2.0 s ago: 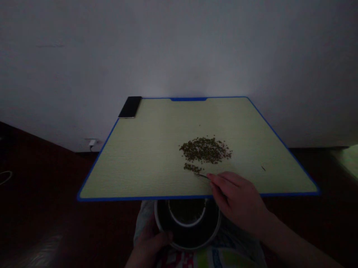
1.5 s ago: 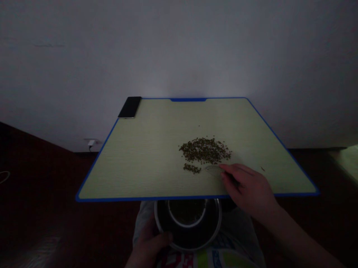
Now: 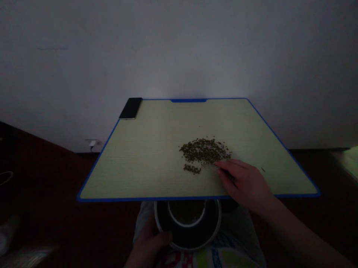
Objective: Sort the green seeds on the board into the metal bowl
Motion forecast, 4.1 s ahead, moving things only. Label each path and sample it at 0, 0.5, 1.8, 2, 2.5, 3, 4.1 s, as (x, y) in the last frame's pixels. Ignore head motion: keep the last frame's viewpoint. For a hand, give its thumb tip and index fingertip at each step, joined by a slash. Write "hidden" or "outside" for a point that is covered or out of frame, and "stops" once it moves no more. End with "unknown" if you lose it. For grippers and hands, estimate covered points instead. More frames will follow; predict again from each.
clear plastic scraper: (211, 166) (207, 173) (204, 174) (205, 173) (231, 166) (228, 164) (223, 165)
metal bowl with green seeds: (187, 218) (187, 218) (168, 207) (166, 204) (165, 205) stops
left hand: (173, 232)/(168, 203) (172, 232)/(170, 206) (160, 217)/(158, 199) (160, 213)/(158, 203) (153, 206)/(152, 202) (160, 227)/(163, 229) (210, 205)/(212, 198)
right hand: (221, 169)/(211, 166) (218, 175)/(206, 173) (215, 176)/(205, 175) (216, 175)/(206, 174) (244, 168)/(235, 166) (238, 167)/(228, 165) (233, 167)/(223, 165)

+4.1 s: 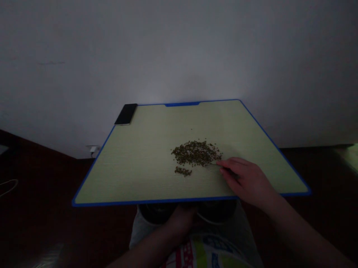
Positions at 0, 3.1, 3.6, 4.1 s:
clear plastic scraper: (213, 166) (201, 160) (200, 165) (199, 167)
shiny, mostly empty metal bowl: (216, 208) hidden hidden (197, 222)
right hand: (223, 168)/(214, 166) (209, 160)/(201, 159) (210, 164)/(201, 164) (209, 166)/(200, 166)

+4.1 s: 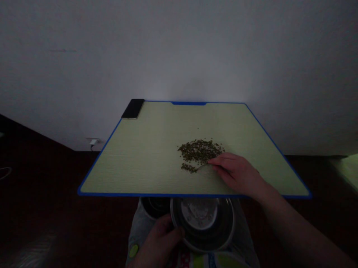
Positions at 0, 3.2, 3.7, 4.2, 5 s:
clear plastic scraper: (204, 165) (198, 166) (199, 166) (197, 166) (196, 166)
right hand: (215, 164)/(206, 164) (206, 165)/(197, 165) (207, 165)/(199, 164) (204, 166)/(195, 166) (203, 166)/(195, 166)

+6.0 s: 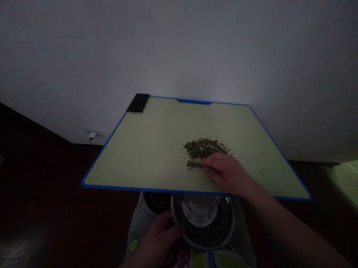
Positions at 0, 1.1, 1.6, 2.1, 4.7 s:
clear plastic scraper: (199, 165) (233, 165) (214, 168) (198, 172) (199, 164)
shiny, mostly empty metal bowl: (202, 215) (201, 216) (195, 213) stops
left hand: (189, 228)/(193, 216) (191, 225)/(193, 218) (182, 224)/(184, 216) (180, 225)/(182, 217) (178, 224)/(181, 214)
right hand: (205, 166)/(197, 165) (241, 167)/(234, 163) (222, 168)/(216, 165) (206, 171)/(198, 167) (205, 166)/(197, 163)

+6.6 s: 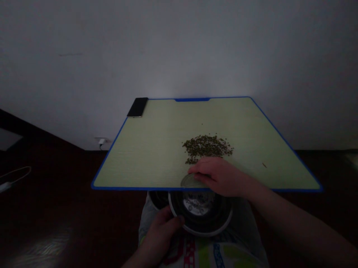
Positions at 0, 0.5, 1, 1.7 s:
clear plastic scraper: (191, 181) (204, 190) (193, 189) (240, 191)
shiny, mostly empty metal bowl: (200, 206) (203, 207) (199, 206) (216, 206)
left hand: (187, 217)/(190, 208) (190, 216)/(192, 206) (187, 219)/(188, 212) (201, 217)/(209, 208)
right hand: (194, 174)/(187, 175) (211, 183)/(202, 186) (199, 181)/(192, 187) (242, 187)/(236, 188)

